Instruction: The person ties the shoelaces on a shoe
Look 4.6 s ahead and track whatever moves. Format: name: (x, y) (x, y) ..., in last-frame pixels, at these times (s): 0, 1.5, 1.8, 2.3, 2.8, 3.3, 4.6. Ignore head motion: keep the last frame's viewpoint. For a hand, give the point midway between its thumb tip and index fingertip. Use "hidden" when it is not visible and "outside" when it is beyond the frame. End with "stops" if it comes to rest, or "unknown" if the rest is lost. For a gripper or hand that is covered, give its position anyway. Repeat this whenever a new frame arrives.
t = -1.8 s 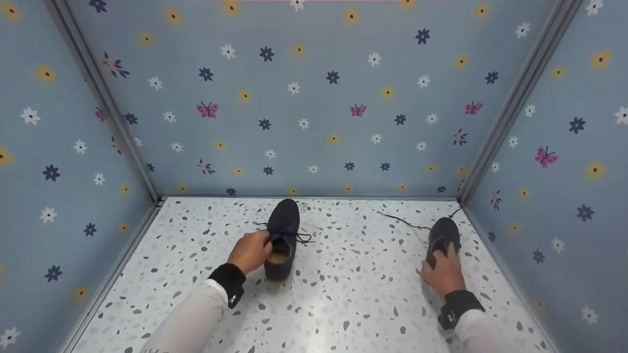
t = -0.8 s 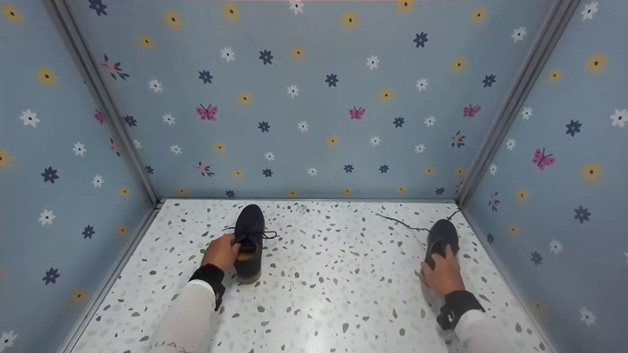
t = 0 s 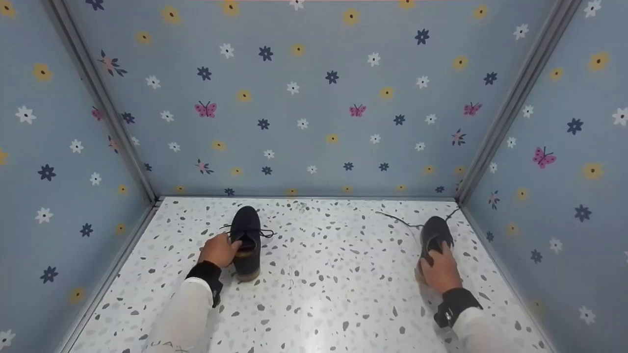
dark navy lace-up shoe: (436, 244) (379, 236) (361, 237) (339, 245) (333, 254) (332, 262) (330, 264)
left hand: (230, 240) (271, 224) (290, 229) (311, 227) (306, 230) (303, 224) (305, 230)
right hand: (419, 250) (375, 251) (360, 255) (339, 264) (332, 271) (324, 277) (325, 266)

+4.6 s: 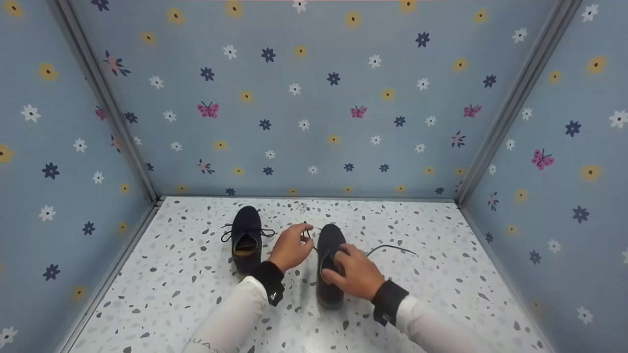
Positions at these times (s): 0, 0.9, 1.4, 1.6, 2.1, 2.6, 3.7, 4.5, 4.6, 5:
left hand: (306, 229) (314, 247) (318, 253) (318, 254) (317, 254) (315, 246) (304, 236) (303, 226) (304, 224) (316, 218)
right hand: (326, 265) (359, 240) (364, 250) (365, 251) (365, 256) (368, 256) (377, 234) (376, 223) (375, 221) (374, 218)

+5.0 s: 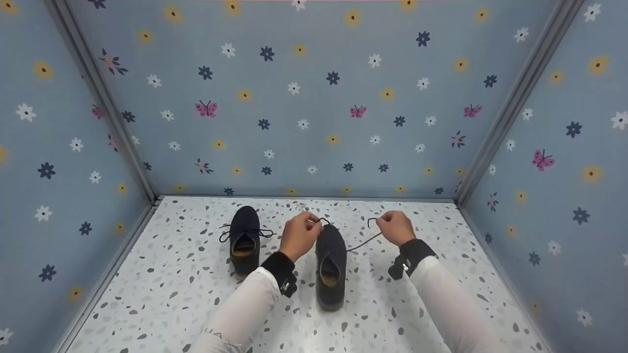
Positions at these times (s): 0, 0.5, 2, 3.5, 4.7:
left hand: (314, 219) (330, 227) (326, 232) (334, 238) (327, 237)
right hand: (373, 219) (372, 221) (353, 205) (340, 199) (337, 252)

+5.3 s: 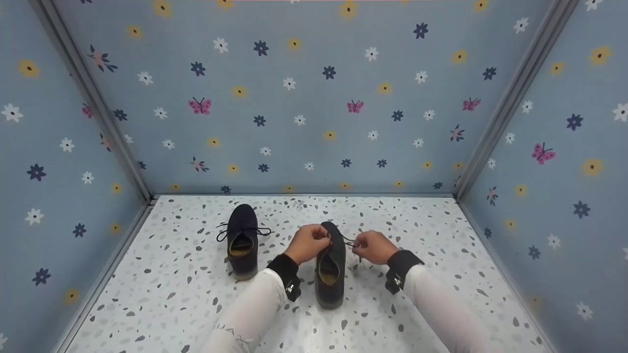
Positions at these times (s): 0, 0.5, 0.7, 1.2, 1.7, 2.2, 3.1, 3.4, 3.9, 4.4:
right hand: (347, 247) (357, 240) (360, 242) (348, 233) (355, 238) (363, 243) (347, 246) (342, 249) (332, 252) (327, 248)

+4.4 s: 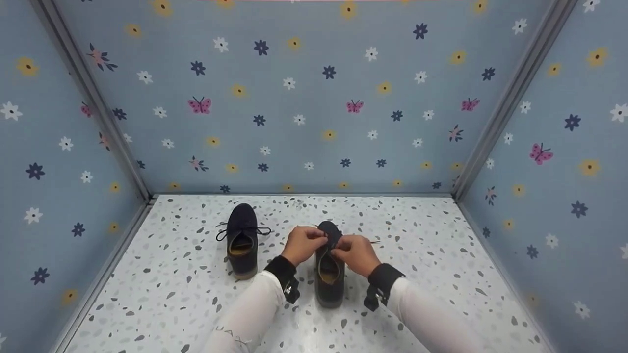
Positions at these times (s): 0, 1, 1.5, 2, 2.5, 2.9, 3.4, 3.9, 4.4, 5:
left hand: (320, 233) (316, 237) (316, 237) (316, 238) (316, 236) (317, 237) (320, 231) (319, 223) (317, 218) (311, 215)
right hand: (326, 247) (341, 238) (330, 239) (345, 232) (350, 219) (344, 213) (340, 213) (343, 207) (339, 211) (354, 211)

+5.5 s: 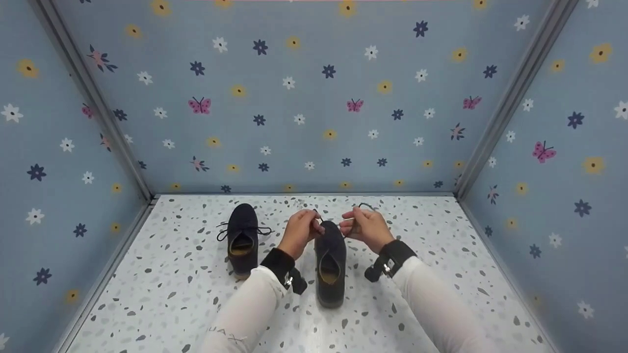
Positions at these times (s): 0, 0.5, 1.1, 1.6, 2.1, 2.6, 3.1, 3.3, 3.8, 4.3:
left hand: (310, 210) (307, 209) (306, 215) (301, 217) (298, 227) (295, 229) (293, 226) (292, 223) (286, 219) (292, 227)
right hand: (341, 208) (336, 211) (347, 208) (354, 213) (355, 218) (359, 219) (359, 218) (358, 217) (356, 221) (352, 222)

